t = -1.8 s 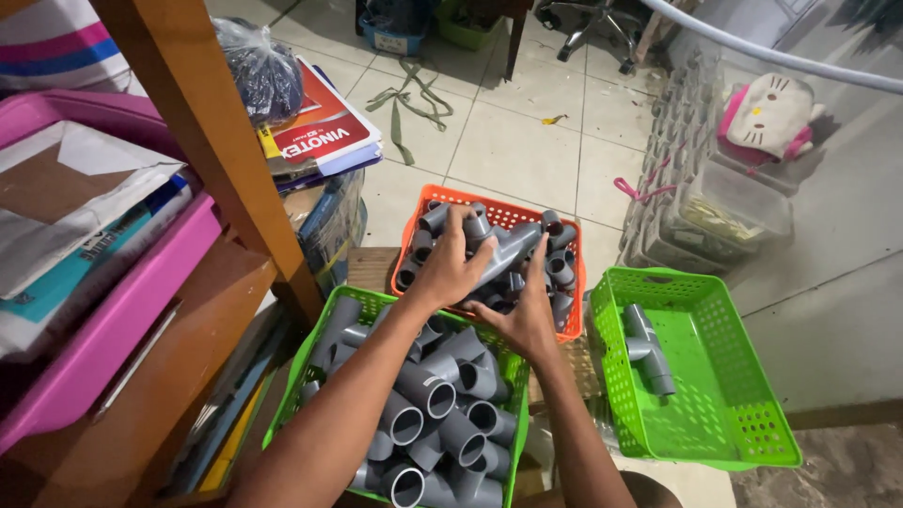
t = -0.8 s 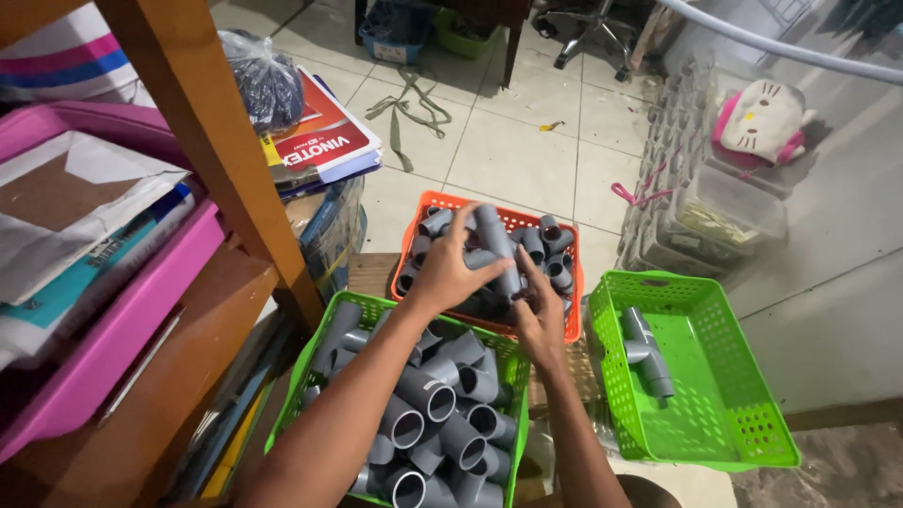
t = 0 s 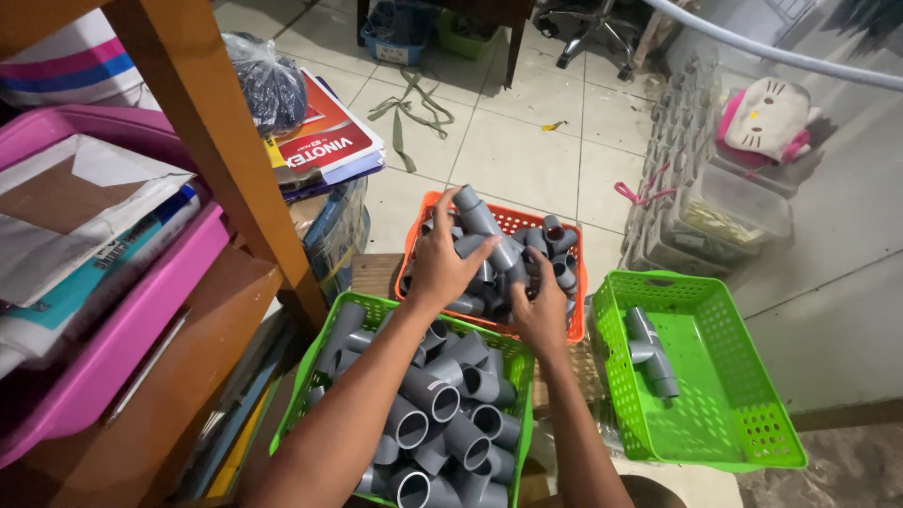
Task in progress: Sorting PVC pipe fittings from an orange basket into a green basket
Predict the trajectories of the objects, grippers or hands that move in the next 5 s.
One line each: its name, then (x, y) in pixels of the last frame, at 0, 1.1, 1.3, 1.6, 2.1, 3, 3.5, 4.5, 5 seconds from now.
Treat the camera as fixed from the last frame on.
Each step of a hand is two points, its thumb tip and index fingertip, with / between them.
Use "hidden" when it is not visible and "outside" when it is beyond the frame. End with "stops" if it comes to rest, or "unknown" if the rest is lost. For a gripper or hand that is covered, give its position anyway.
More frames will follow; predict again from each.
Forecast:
gray PVC tee fitting: (488, 237) (486, 238) (490, 244) (494, 245) (558, 252) (681, 364) (698, 366) stops
gray PVC tee fitting with sticker: hidden hidden hidden hidden hidden hidden (435, 442) (511, 266) (490, 240)
left hand: (498, 241)/(456, 187) (491, 243)/(460, 185) (498, 254)/(474, 190) (502, 259)/(484, 190) (487, 243)/(489, 206) (494, 240)/(495, 226) (493, 248)/(495, 235) (468, 225)/(483, 237) (488, 233)/(471, 220)
right hand: (520, 283)/(531, 247) (509, 287)/(523, 256) (504, 289)/(525, 251) (501, 291)/(517, 250) (562, 290)/(577, 259) (665, 349)/(681, 326) (400, 480)/(393, 412) (543, 292)/(551, 266) (523, 268)/(526, 250)

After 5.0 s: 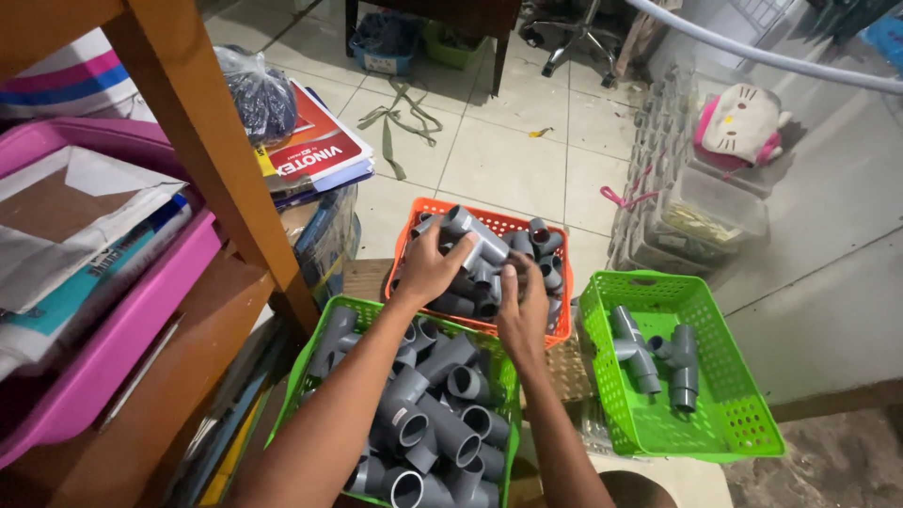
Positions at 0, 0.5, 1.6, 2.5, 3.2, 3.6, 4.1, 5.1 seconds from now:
gray PVC tee fitting with sticker: (478, 243) (469, 233) (481, 249) (491, 255) (484, 258) (480, 251) (489, 254) (451, 239)
left hand: (476, 235)/(460, 224) (465, 228)/(443, 222) (472, 240)/(450, 236) (492, 235)/(470, 231) (486, 252)/(475, 239) (476, 244)/(457, 233) (485, 263)/(466, 245) (457, 236)/(443, 193)
right hand: (511, 269)/(513, 252) (473, 292)/(487, 274) (535, 275)/(541, 261) (550, 273)/(554, 265) (529, 271)/(527, 253) (472, 295)/(535, 242) (476, 284)/(539, 242) (468, 289)/(478, 278)

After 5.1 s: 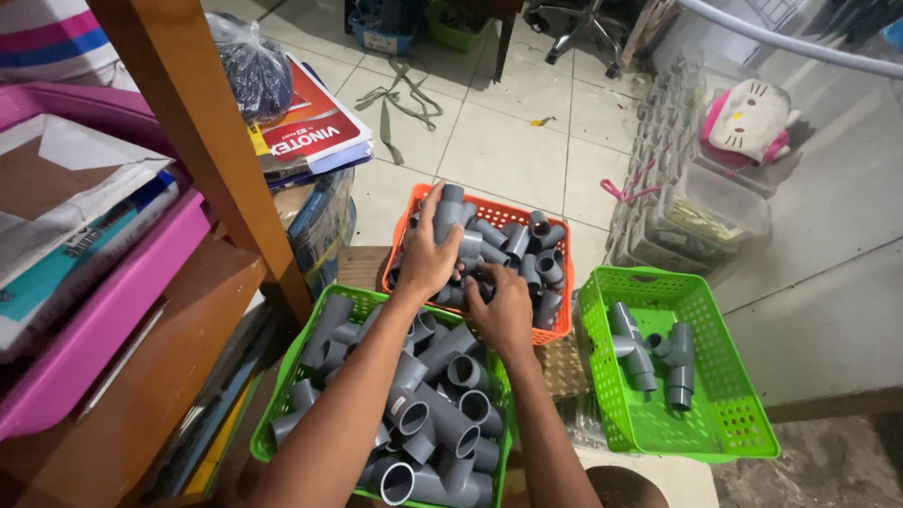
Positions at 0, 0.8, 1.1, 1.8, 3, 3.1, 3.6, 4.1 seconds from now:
gray PVC tee fitting with sticker: (453, 231) (450, 229) (467, 240) (478, 254) (492, 257) (489, 256) (467, 228) (469, 231)
left hand: (459, 229)/(446, 183) (454, 227)/(439, 180) (473, 240)/(471, 191) (483, 250)/(476, 199) (501, 274)/(500, 215) (493, 270)/(487, 218) (462, 228)/(432, 194) (463, 229)/(436, 196)
right hand: (467, 283)/(478, 271) (492, 274)/(500, 256) (512, 269)/(506, 256) (462, 283)/(516, 242) (503, 295)/(518, 242) (503, 297)/(513, 244) (493, 279)/(502, 261) (459, 295)/(471, 281)

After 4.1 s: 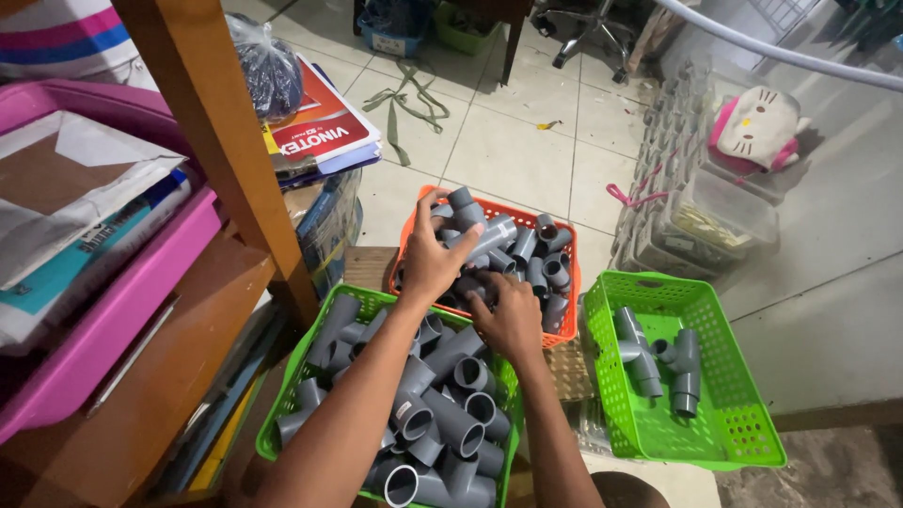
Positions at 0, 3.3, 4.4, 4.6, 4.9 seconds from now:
gray PVC tee fitting with sticker: (477, 231) (508, 260) (641, 303) (690, 336) (663, 354)
left hand: (471, 229)/(445, 196) (501, 253)/(487, 211) (491, 233)/(495, 237) (497, 251)/(499, 243) (495, 252)/(495, 252)
right hand: (465, 296)/(477, 281) outside/(556, 472) (609, 319)/(647, 280) (665, 344)/(706, 316) (652, 361)/(689, 332)

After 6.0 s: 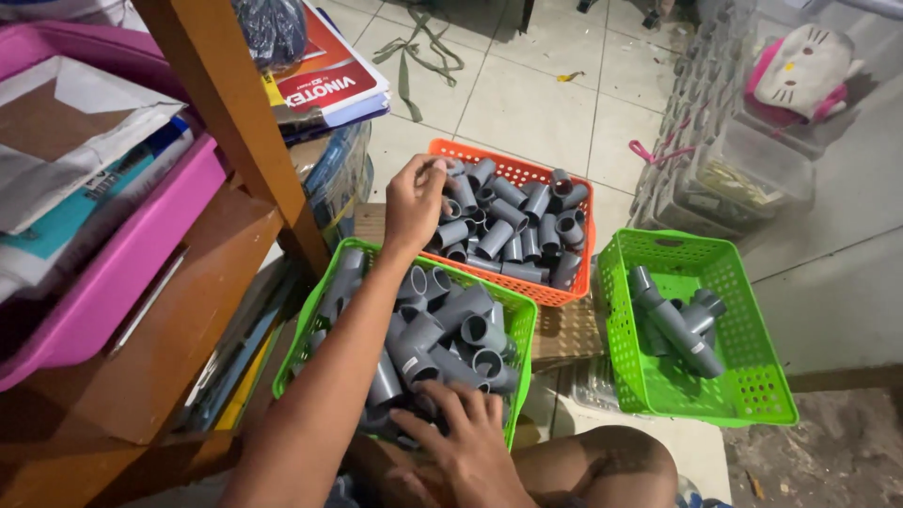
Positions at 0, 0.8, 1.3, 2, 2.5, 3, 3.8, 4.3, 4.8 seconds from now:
gray PVC tee fitting: (427, 409) (456, 383) (514, 204) (481, 205) (501, 214) (513, 228) (509, 207) (465, 196) (466, 197)
left hand: (442, 165)/(453, 166) (441, 164)/(452, 170) (477, 153)/(515, 177) (486, 191)/(472, 174) (508, 222)/(499, 186) (507, 249)/(513, 209) (516, 233)/(516, 181) (468, 181)/(445, 148) (471, 182)/(448, 152)
right hand: (391, 468)/(395, 411) (508, 394)/(501, 360) (521, 226)/(536, 218) (497, 243)/(523, 221) (537, 220)/(547, 221) (557, 226)/(556, 209) (554, 228)/(565, 188) (496, 240)/(508, 203) (516, 227)/(515, 200)

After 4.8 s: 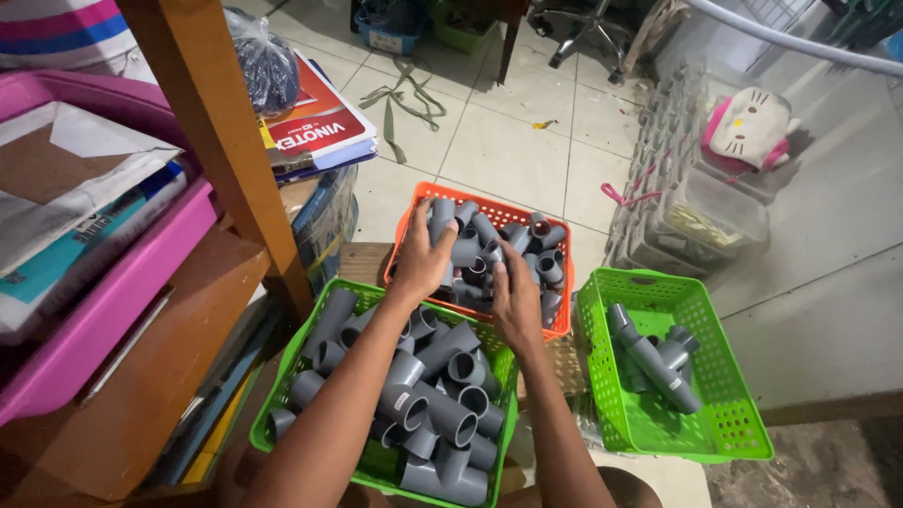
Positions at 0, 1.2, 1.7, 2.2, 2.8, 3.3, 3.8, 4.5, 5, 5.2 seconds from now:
gray PVC tee fitting: (450, 237) (453, 239) (426, 222) (433, 221) (438, 227) (451, 234) (464, 234) (674, 332) (654, 376) (654, 376)
left hand: (455, 223)/(433, 195) (452, 227)/(430, 193) (441, 213)/(387, 192) (449, 209)/(396, 185) (449, 222)/(392, 198) (464, 234)/(420, 200) (467, 252)/(431, 203) (467, 235)/(457, 209) (468, 236)/(459, 214) (465, 237)/(458, 217)
right hand: (499, 266)/(497, 241) (489, 280)/(499, 243) (453, 291)/(460, 283) (458, 297)/(468, 272) (467, 282)/(477, 256) (471, 279)/(485, 250) (473, 278)/(490, 243) (674, 364)/(702, 343) (551, 409)/(553, 379) (439, 460)/(444, 392)

